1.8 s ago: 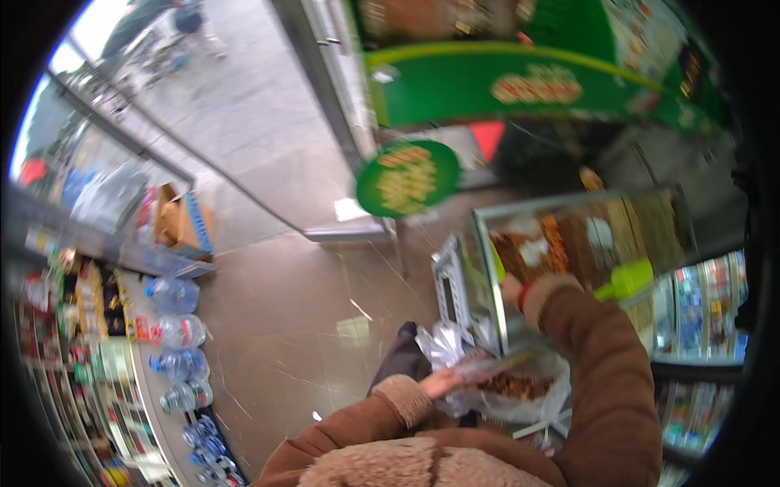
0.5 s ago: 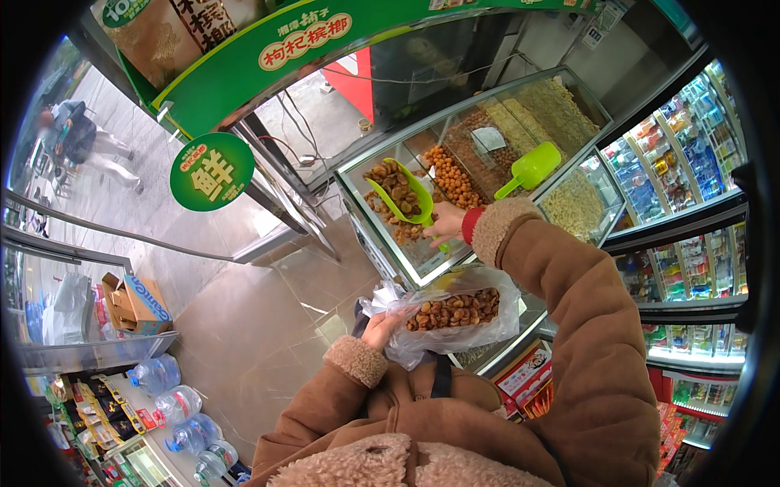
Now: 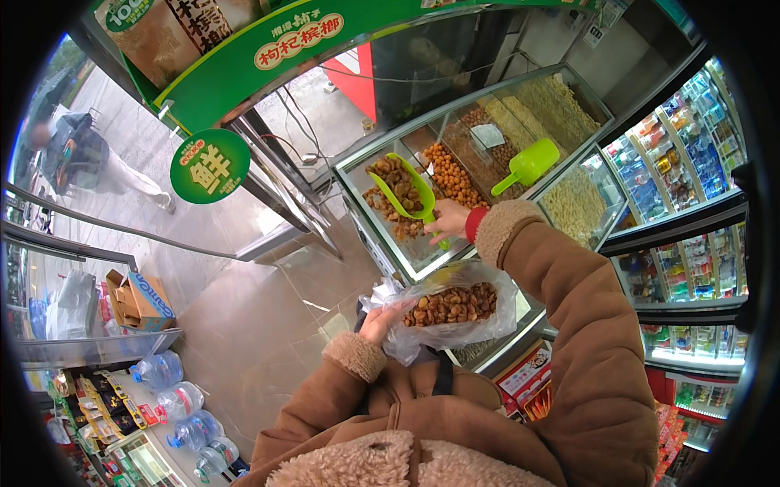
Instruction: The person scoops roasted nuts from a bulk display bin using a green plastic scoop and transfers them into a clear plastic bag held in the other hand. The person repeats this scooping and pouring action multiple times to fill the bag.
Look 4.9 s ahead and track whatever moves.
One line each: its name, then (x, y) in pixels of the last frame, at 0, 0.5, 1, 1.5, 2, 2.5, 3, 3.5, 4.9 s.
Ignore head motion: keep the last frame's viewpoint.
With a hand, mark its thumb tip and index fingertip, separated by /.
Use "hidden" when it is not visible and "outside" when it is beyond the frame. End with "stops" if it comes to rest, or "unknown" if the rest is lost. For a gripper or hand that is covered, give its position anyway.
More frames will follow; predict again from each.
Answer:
green plastic scoop: (406, 191) (424, 173) (484, 268) (471, 325) (484, 306) (487, 297) (539, 286) (552, 283) (418, 219)
clear plastic bag of nuts: (448, 309) (448, 310) (451, 312) (455, 314) (451, 317) (466, 318) (493, 318) (509, 314) (475, 312)
left hand: (397, 306)/(411, 303) (394, 297)/(408, 290) (399, 291)/(411, 278) (404, 299)/(419, 285) (404, 302)/(419, 290) (417, 306)/(431, 295) (460, 295)/(471, 285) (457, 299)/(467, 290) (432, 315)/(445, 321)
right hand: (425, 229)/(417, 214) (453, 219)/(444, 204) (525, 310)/(511, 293) (506, 336)/(508, 330) (521, 319)/(523, 308) (523, 311)/(525, 302) (573, 299)/(573, 297) (582, 295)/(584, 294) (424, 213)/(429, 214)

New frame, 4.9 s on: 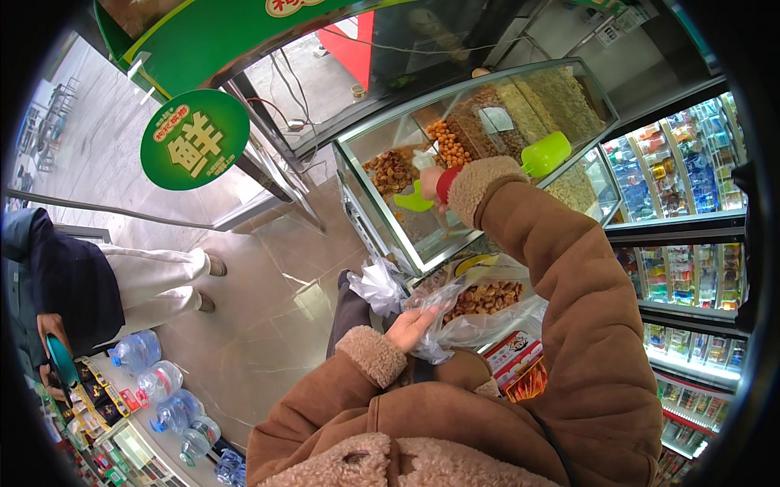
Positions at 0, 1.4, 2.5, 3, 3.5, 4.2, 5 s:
green plastic scoop: (416, 198) (393, 181) (395, 179) (402, 168) (430, 160) (500, 312) (538, 239)
clear plastic bag of nuts: (478, 304) (458, 311) (473, 305) (483, 307) (488, 305) (476, 315) (491, 307)
left hand: (435, 306)/(445, 311) (426, 307)/(438, 311) (429, 307)/(440, 311) (435, 305)/(446, 306) (436, 301)/(448, 302) (428, 281)/(441, 269) (431, 302)/(442, 287)
right hand: (423, 193)/(428, 194) (388, 202)/(391, 207) (397, 212)/(398, 209) (414, 212)/(412, 206) (458, 212)/(457, 206) (540, 335)/(538, 330) (563, 275)/(570, 262)

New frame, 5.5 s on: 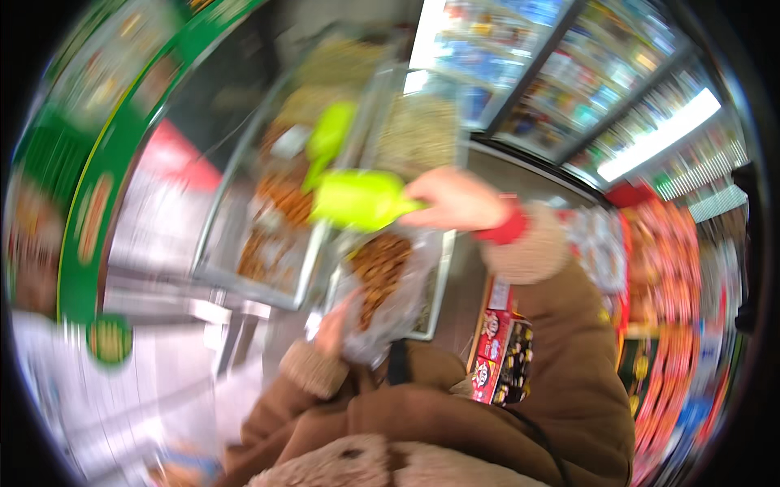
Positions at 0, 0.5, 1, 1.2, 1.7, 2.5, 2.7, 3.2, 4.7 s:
green plastic scoop: (361, 201) (267, 254) (265, 258) (257, 243) (239, 257) (255, 253) (266, 256) (273, 262) (258, 250)
clear plastic bag of nuts: (384, 280) (369, 288) (367, 290) (371, 290) (361, 299) (370, 294) (366, 293) (360, 303) (370, 293)
left hand: (341, 310)/(355, 294) (339, 326)/(352, 333) (332, 330)/(347, 326) stops
right hand: (403, 222)/(414, 209) (274, 239)/(277, 238) (270, 243)/(272, 242) (273, 246)/(277, 246) (248, 251)/(252, 251) (262, 237)/(264, 237) (278, 247)/(279, 246) (290, 255)/(290, 249) (287, 272)/(292, 269)

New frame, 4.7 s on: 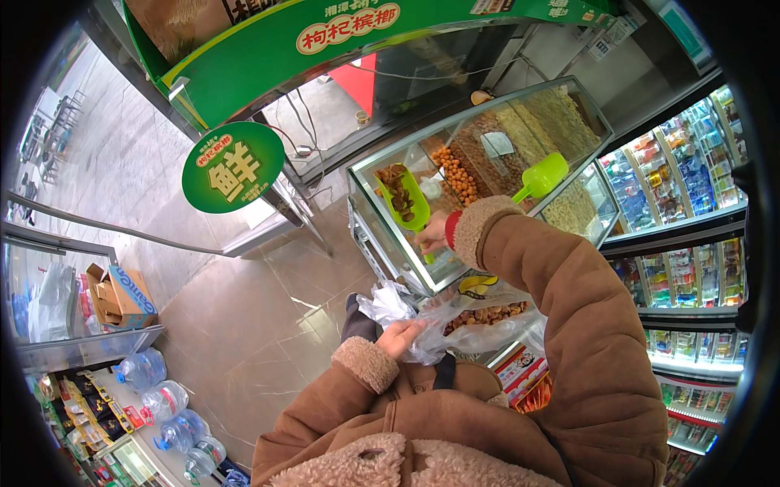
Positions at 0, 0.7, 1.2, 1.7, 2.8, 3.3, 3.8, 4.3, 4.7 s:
green plastic scoop: (405, 200) (421, 188) (472, 185) (508, 317) (436, 228) (404, 250) (415, 213) (403, 196) (395, 225)
left hand: (422, 323)/(433, 325) (428, 315)/(441, 315) (430, 306)/(442, 299) (442, 296)/(453, 281) (444, 335)/(459, 330) (428, 332)/(443, 328) (435, 326)/(450, 322) (432, 328)/(447, 326) (428, 330)/(443, 328)
right hand: (414, 240)/(419, 241) (440, 234)/(445, 234) (501, 245)/(507, 241) (551, 343)/(550, 339) (472, 233)/(470, 222) (414, 240)/(407, 232) (424, 208)/(425, 210) (421, 195)/(421, 195) (414, 245)/(415, 234)

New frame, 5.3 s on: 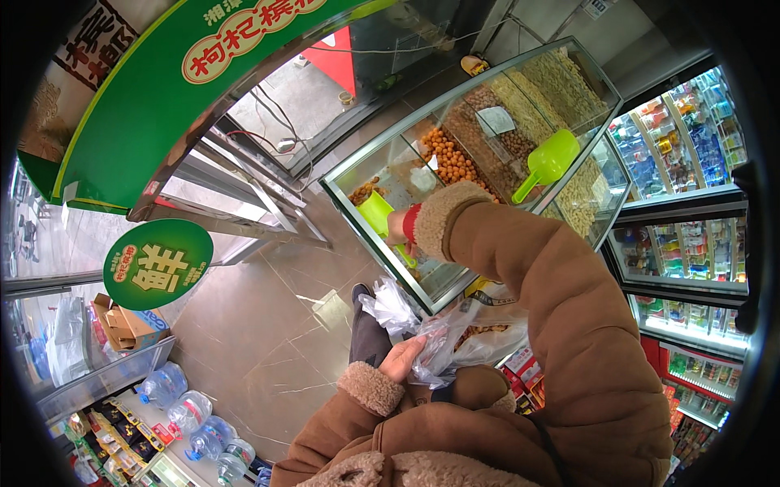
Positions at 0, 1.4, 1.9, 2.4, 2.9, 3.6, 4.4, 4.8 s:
green plastic scoop: (377, 215) (387, 205) (393, 203) (389, 198) (396, 202) (447, 217) (499, 351) (487, 364)
clear plastic bag of nuts: (473, 334) (461, 337) (460, 339) (469, 335) (485, 339) (498, 339) (494, 333) (488, 333)
left hand: (422, 339)/(441, 336) (422, 341)/(439, 338) (423, 341)/(441, 338) (425, 336)/(445, 334) (433, 330)/(451, 325) (434, 327)/(452, 318) (431, 324)/(447, 310) (424, 327)/(439, 315)
right hand: (391, 245)/(402, 241) (403, 241)/(410, 239) (412, 239)/(415, 235) (412, 238)/(416, 235) (420, 249)/(424, 243) (510, 264)/(518, 253) (550, 373)/(551, 370) (534, 374)/(531, 378)

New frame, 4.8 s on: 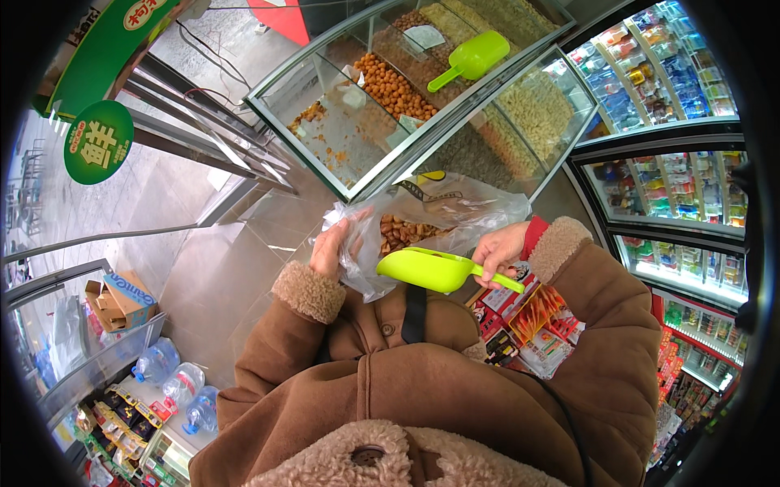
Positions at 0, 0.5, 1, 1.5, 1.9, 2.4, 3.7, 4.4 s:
green plastic scoop: (429, 269) (430, 263) (422, 223) (378, 133) (331, 122) (320, 110) (322, 135) (322, 127)
clear plastic bag of nuts: (420, 229) (417, 228) (394, 252) (420, 231) (413, 228) (401, 235) (399, 244) (409, 236)
left hand: (343, 220)/(366, 213) (343, 222)/(365, 214) (346, 223)/(366, 221) (352, 242)/(370, 241) (349, 235)/(370, 235) (346, 238)/(366, 239) stops
right hand: (487, 280)/(485, 287) (486, 277)/(484, 284) (494, 250)/(484, 246) (400, 139)/(407, 133) (349, 120)/(350, 118) (331, 114)/(335, 112) (335, 157)/(341, 152) (341, 158)/(335, 149)

